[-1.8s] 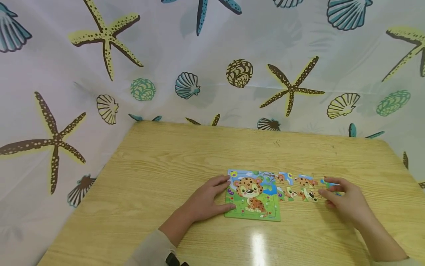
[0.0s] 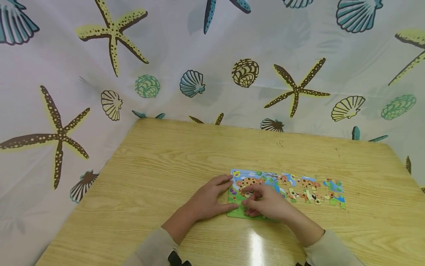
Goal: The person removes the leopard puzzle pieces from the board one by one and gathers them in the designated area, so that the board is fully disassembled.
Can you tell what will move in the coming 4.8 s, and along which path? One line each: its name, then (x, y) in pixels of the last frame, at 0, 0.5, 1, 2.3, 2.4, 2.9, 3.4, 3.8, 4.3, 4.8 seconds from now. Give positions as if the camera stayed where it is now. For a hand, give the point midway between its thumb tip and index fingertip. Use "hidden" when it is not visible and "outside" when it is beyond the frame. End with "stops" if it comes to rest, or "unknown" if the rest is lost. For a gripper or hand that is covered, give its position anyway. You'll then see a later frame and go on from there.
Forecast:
green grass corner jigsaw piece: (240, 205) (240, 205) (241, 204) (289, 210) stops
right hand: (228, 190) (227, 190) (232, 189) (273, 198) (276, 199) (274, 200) (265, 197) (251, 196) (242, 197) (244, 196)

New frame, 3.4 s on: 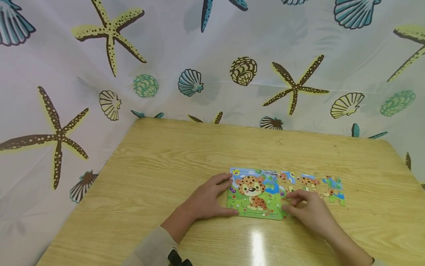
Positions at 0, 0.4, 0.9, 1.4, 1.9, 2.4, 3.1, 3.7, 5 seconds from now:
leopard paws jigsaw piece: (256, 204) (256, 204) (256, 204) (254, 205) (257, 204) (263, 205) (288, 210) (307, 213) (316, 213)
right hand: (264, 196) (250, 195) (241, 195) (243, 194) (247, 195) (253, 195) (274, 198) (290, 201) (293, 199)

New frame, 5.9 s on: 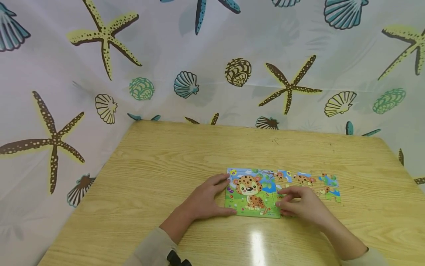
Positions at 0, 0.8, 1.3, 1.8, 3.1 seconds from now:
green leopard tail jigsaw piece: (268, 204) (268, 204) (269, 204) (284, 203) (335, 211)
right hand: (259, 192) (246, 194) (254, 190) (268, 189) (312, 197)

